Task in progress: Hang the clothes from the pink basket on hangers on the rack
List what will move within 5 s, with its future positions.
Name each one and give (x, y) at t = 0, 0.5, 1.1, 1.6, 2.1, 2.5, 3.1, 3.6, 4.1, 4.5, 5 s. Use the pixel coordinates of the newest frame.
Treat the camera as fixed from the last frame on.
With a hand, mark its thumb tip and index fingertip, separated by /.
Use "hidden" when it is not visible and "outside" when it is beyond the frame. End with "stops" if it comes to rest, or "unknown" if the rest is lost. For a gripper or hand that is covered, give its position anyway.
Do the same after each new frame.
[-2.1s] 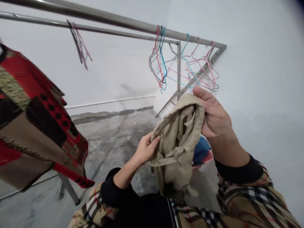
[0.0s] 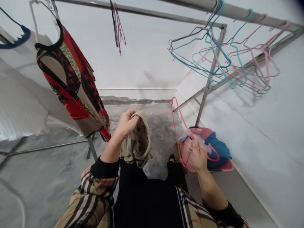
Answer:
khaki collared shirt: (137, 139) (139, 143) (155, 139) (150, 136) (142, 138) (148, 138) (148, 134) (154, 137) (160, 143) (161, 143) (160, 140)
coral red hanger: (191, 137) (175, 146) (182, 140) (177, 124) (170, 122) (161, 121) (155, 111) (168, 115) (174, 121) (168, 121) (159, 116)
left hand: (141, 116)/(139, 117) (145, 122)/(146, 122) (156, 134)/(159, 126) (143, 119)/(148, 116) (135, 119)/(141, 116) (129, 124)/(132, 121) (126, 120)/(128, 118) (138, 126)/(140, 124) (128, 117)/(127, 109) (144, 125)/(144, 124) (136, 122)/(137, 120)
right hand: (192, 140)/(187, 136) (176, 145)/(169, 148) (176, 133)/(177, 142) (184, 136)/(184, 135) (173, 135)/(171, 134) (189, 134)/(189, 131) (190, 131)/(191, 123) (182, 128)/(177, 126) (189, 128)/(184, 127) (194, 129)/(186, 126) (199, 130)/(194, 130)

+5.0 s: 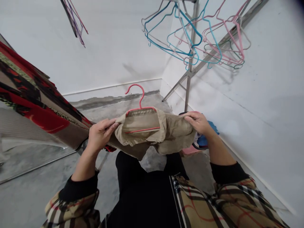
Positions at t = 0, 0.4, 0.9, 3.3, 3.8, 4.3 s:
khaki collared shirt: (151, 134) (148, 136) (137, 132) (72, 88) stops
coral red hanger: (142, 111) (143, 111) (127, 98) hidden hidden hidden
pale lavender top: (191, 130) (191, 130) (191, 130) hidden (196, 122) (188, 126)
left hand: (117, 124)/(119, 121) (117, 119)/(118, 114) (153, 131)/(143, 117) (173, 136)/(175, 135) (174, 136)/(173, 134) (179, 137)/(174, 131)
right hand: (184, 117)/(180, 118) (180, 125)/(175, 129) (153, 131)/(149, 132) unknown

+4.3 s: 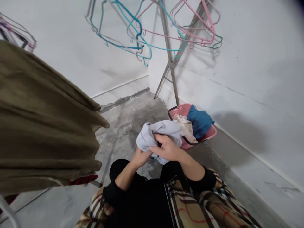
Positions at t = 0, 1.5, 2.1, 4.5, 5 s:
pale lavender top: (159, 136) (128, 148) (125, 133) (159, 155) (151, 154)
left hand: (155, 148)/(153, 140) (104, 148)/(108, 145) (88, 139)/(94, 136) (138, 162)/(147, 161) unknown
right hand: (150, 149)/(144, 143) (152, 106)/(149, 106) (166, 92)/(156, 93) unknown

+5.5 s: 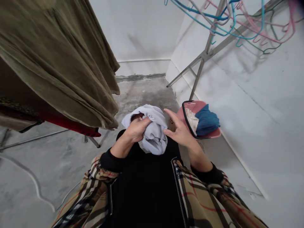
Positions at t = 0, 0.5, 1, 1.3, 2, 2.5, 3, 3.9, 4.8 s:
pale lavender top: (150, 129) (162, 128) (169, 124) (165, 121) (153, 124) (138, 133) (135, 134) (143, 132) (155, 131)
white hanger: hidden hidden hidden hidden outside outside outside (148, 116) (146, 116)
left hand: (157, 115)/(156, 113) (150, 121)/(147, 118) (154, 128)/(153, 124) (145, 116)/(146, 114) (130, 96)/(129, 96) (140, 105)/(136, 106) (132, 105)/(130, 105) (147, 112)/(144, 111) (151, 122)/(151, 118)
right hand: (163, 130)/(165, 112) (175, 108)/(171, 114) (189, 97)/(180, 96) (197, 94)/(194, 106) (190, 90)/(191, 102) (218, 12)/(220, 5) outside (160, 115)/(156, 110) (164, 113)/(159, 112)

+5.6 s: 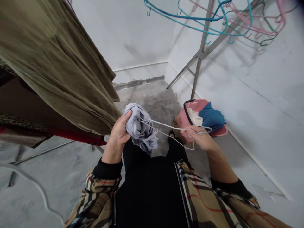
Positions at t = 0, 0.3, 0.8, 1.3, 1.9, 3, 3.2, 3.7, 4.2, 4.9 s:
pale lavender top: (141, 128) (148, 130) (156, 133) (151, 126) (148, 131) (150, 128) (153, 129) (152, 129) (154, 129) (148, 118)
white hanger: (171, 130) (171, 132) (175, 121) (170, 108) (163, 113) (145, 111) (147, 111) (145, 111) (148, 115) (139, 99)
left hand: (133, 110)/(135, 111) (144, 113)/(145, 113) (153, 123)/(154, 113) (139, 114)/(141, 109) (131, 120)/(132, 115) (120, 123)/(120, 120) (123, 124)/(123, 121) (122, 124)/(122, 121) (125, 127)/(126, 124) (118, 116)/(117, 112)
right hand: (186, 129)/(180, 133) (173, 129)/(169, 134) (172, 118)/(169, 124) (183, 121)/(180, 122) (166, 128)/(165, 128) (185, 116)/(181, 117) (185, 116)/(181, 116) (186, 115)/(182, 116) (186, 115)/(181, 114) (186, 110)/(186, 101)

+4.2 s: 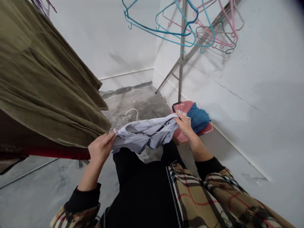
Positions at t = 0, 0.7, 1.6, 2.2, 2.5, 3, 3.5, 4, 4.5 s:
pale lavender top: (145, 134) (138, 124) (142, 128) (137, 119) (140, 119) (147, 132) (141, 124) (143, 125) (140, 135)
white hanger: (137, 120) (125, 106) (128, 107) (116, 101) (125, 102) (144, 94) (131, 91) (128, 97) (118, 110)
left hand: (115, 135)/(115, 133) (106, 125)/(105, 121) (107, 126)/(107, 122) (100, 123)/(97, 119) (105, 118)/(104, 114) (98, 115)/(98, 111) (161, 142)/(153, 119) (141, 118)/(138, 111) (127, 108)/(130, 111)
right hand: (174, 117)/(169, 116) (172, 112)/(172, 104) (175, 100)/(172, 95) (163, 132)/(159, 128) (175, 107)/(174, 97) (181, 109)/(179, 106) (171, 110)/(169, 108) (171, 116)/(167, 112) (170, 115)/(164, 114)

